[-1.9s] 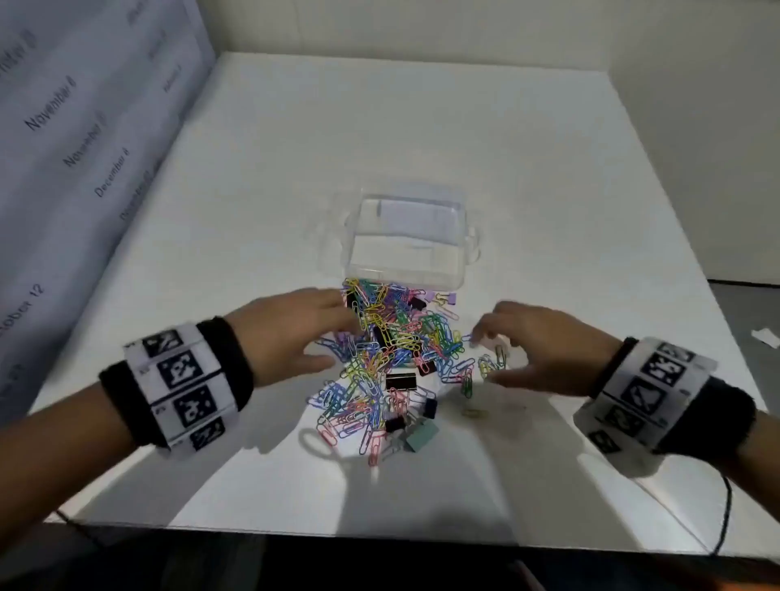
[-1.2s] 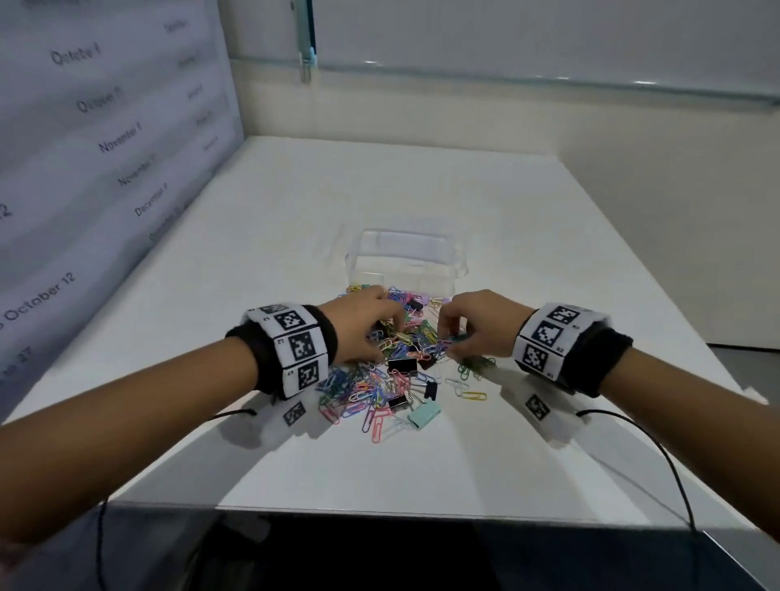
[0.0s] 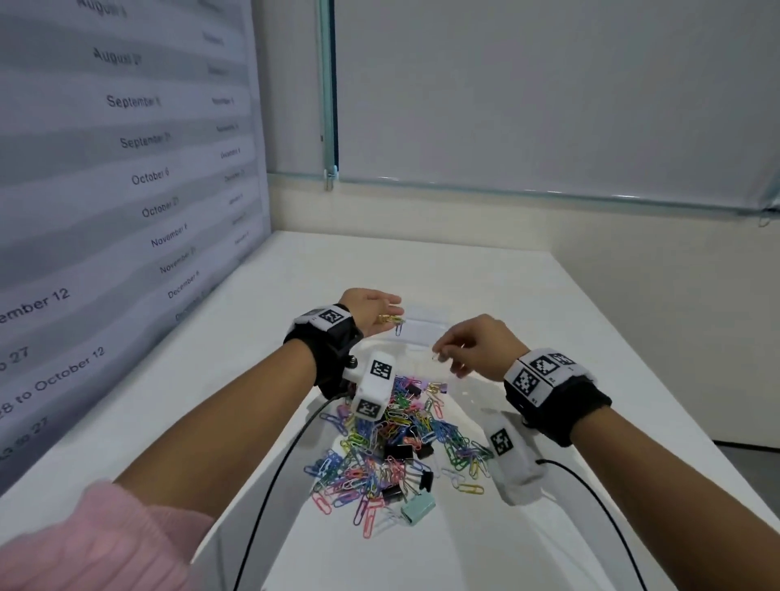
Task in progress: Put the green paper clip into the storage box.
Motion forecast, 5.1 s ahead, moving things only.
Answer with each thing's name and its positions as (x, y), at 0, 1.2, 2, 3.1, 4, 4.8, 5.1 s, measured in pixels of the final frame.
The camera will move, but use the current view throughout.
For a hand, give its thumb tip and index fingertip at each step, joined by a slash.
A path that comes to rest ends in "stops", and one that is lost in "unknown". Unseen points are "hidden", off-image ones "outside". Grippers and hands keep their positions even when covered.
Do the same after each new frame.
green paper clip: (395, 320) (387, 345) (387, 345) hidden hidden hidden hidden
blue paper clip: hidden hidden (442, 394) (421, 345) hidden hidden hidden
left hand: (387, 310)/(397, 307) (392, 418)/(396, 400) (365, 426)/(376, 416) (395, 328)/(405, 331) (395, 385)/(398, 381) (401, 352)/(411, 349) (397, 428)/(408, 400)
right hand: (446, 346)/(435, 352) (425, 417)/(416, 412) (445, 391)/(437, 393) (438, 416)/(432, 403) (440, 341)/(435, 342) (434, 418)/(426, 399) (429, 455)/(417, 407)

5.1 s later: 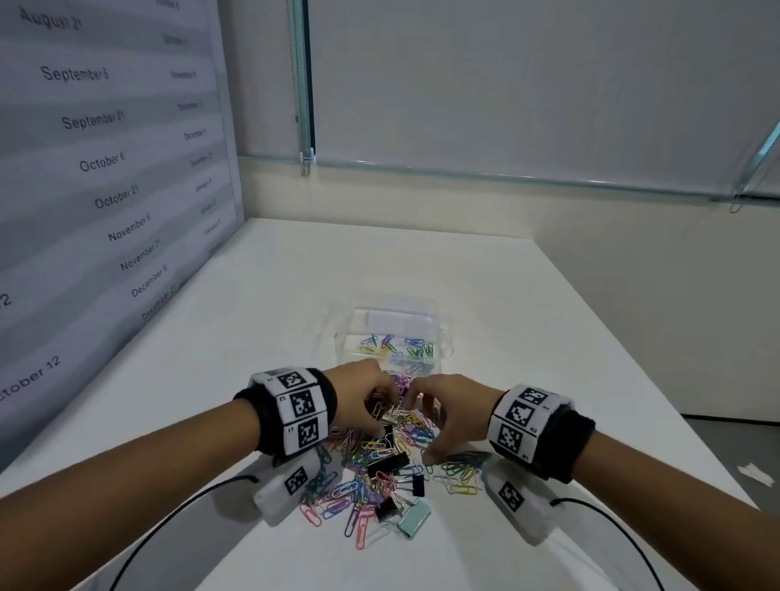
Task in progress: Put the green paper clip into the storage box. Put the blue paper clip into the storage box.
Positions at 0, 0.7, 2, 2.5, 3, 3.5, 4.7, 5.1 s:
left hand: (387, 431)/(397, 399) (378, 408)/(381, 386) (392, 354)/(406, 344) (386, 425)/(395, 392) (375, 371)/(381, 374) (372, 306)/(386, 304) (377, 409)/(384, 388) (365, 354)/(377, 357)
right hand: (421, 458)/(407, 407) (435, 461)/(423, 416) (436, 414)/(432, 399) (415, 459)/(414, 434) (429, 390)/(420, 392) (417, 312)/(413, 313) (401, 394)/(396, 391) (394, 401)/(393, 388)

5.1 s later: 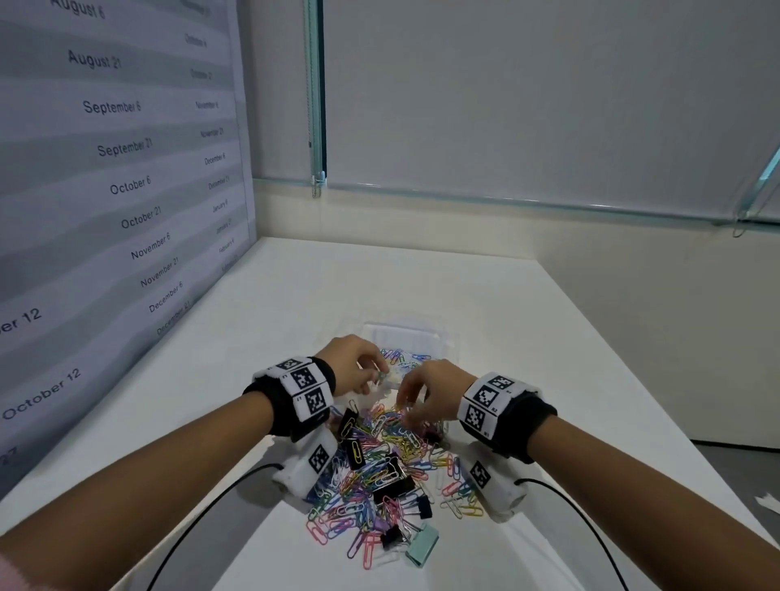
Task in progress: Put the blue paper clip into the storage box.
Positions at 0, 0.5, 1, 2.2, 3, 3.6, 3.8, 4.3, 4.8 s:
left hand: (373, 372)/(384, 375) (366, 332)/(382, 335) (371, 388)/(373, 384) (365, 328)/(379, 331) (342, 385)/(342, 375) (382, 437)/(379, 406) (380, 430)/(380, 410) (377, 379)/(377, 387) (382, 322)/(389, 325)
right hand: (401, 419)/(399, 406) (415, 369)/(411, 370) (416, 368)/(404, 370) (421, 364)/(416, 368) (410, 377)/(403, 379) (393, 429)/(383, 418) (406, 412)/(397, 416) (414, 369)/(409, 374) (418, 365)/(412, 368)

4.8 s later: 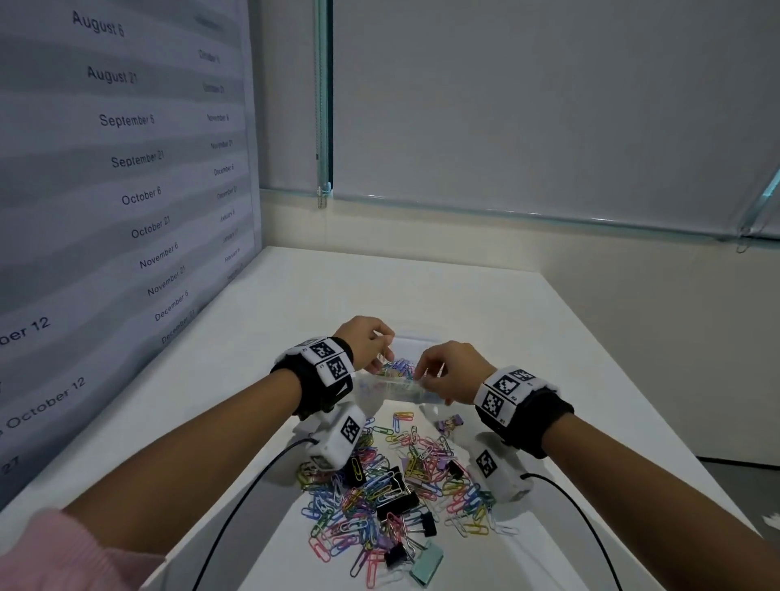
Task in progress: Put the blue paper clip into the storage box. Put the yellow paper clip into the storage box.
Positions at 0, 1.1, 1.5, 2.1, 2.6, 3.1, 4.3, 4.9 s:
pink paper clip: (403, 417) (426, 367) hidden hidden hidden hidden hidden hidden
left hand: (387, 335)/(394, 337) (376, 427)/(382, 426) (380, 411)/(386, 415) (389, 360)/(399, 363) (385, 439)/(381, 428) (381, 432)/(391, 429) (392, 434)/(396, 431) (387, 360)/(396, 357)
right hand: (423, 378)/(417, 381) (427, 369)/(424, 368) (427, 403)/(420, 395) (426, 443)/(420, 441) (437, 383)/(431, 382) (431, 442)/(422, 419) (441, 361)/(430, 351) (433, 463)/(420, 424)

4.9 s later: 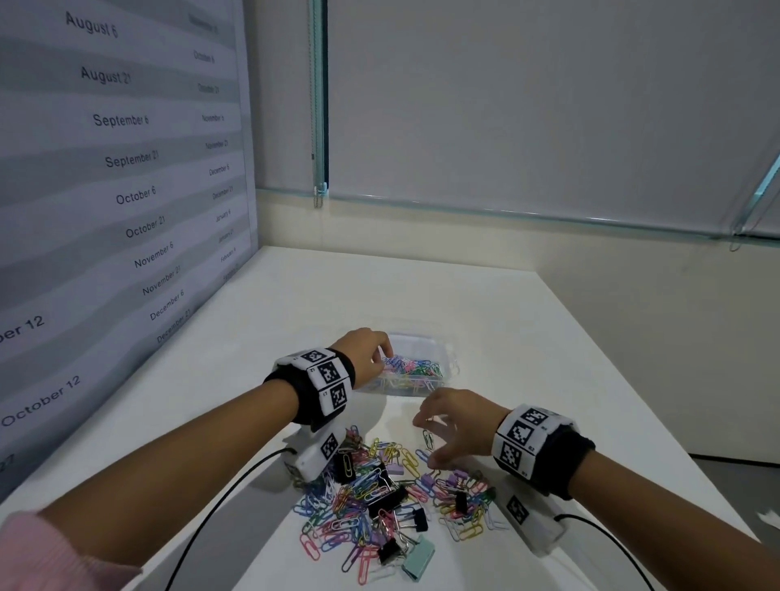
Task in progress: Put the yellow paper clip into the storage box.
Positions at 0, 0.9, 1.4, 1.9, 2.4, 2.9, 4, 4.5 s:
clear plastic storage box: (408, 366) (408, 366) (390, 370) (408, 395) stops
left hand: (381, 358)/(390, 355) (383, 447)/(388, 442) (384, 447)/(384, 441) (392, 387)/(399, 385) (346, 455)/(355, 439) (372, 523)/(399, 459) (358, 489)/(366, 478) (358, 496)/(363, 486)
right hand: (426, 460)/(414, 421) (431, 384)/(412, 382) (422, 386)/(410, 382) (430, 415)/(416, 400) (388, 514)/(367, 497) (435, 482)/(422, 469) (401, 466)/(393, 463) (423, 383)/(417, 370)

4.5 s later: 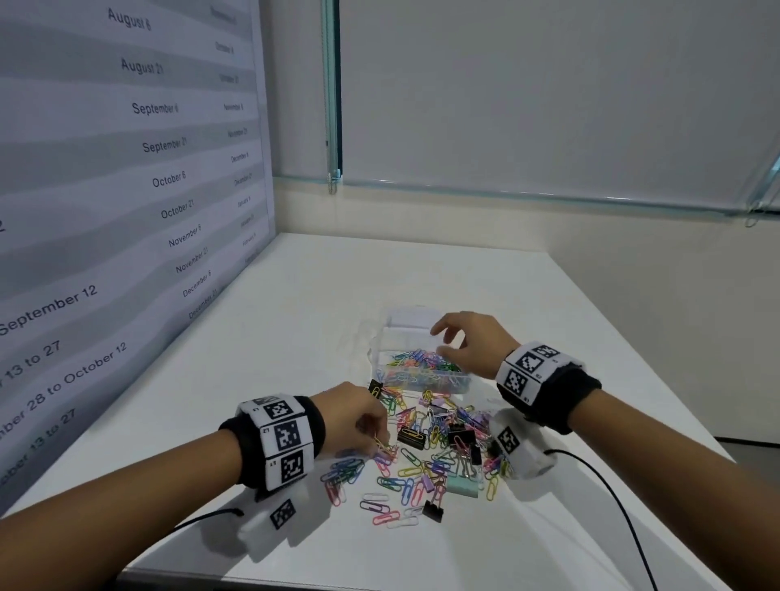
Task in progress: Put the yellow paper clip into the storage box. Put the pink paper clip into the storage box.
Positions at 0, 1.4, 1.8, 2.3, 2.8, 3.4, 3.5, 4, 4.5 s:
left hand: (379, 446)/(383, 438) (382, 356)/(390, 355) (339, 446)/(356, 402) (351, 426)/(365, 420) (385, 362)/(394, 357) (401, 338)/(412, 335) (395, 358)/(409, 353) (354, 494)/(385, 415) (386, 433)/(388, 427)
right hand: (437, 347)/(431, 336) (450, 337)/(446, 337) (399, 463)/(390, 437) (415, 456)/(405, 468) (439, 347)/(430, 350) (424, 399)/(417, 397) (422, 431)/(410, 425) (410, 488)/(395, 433) (428, 447)/(416, 456)

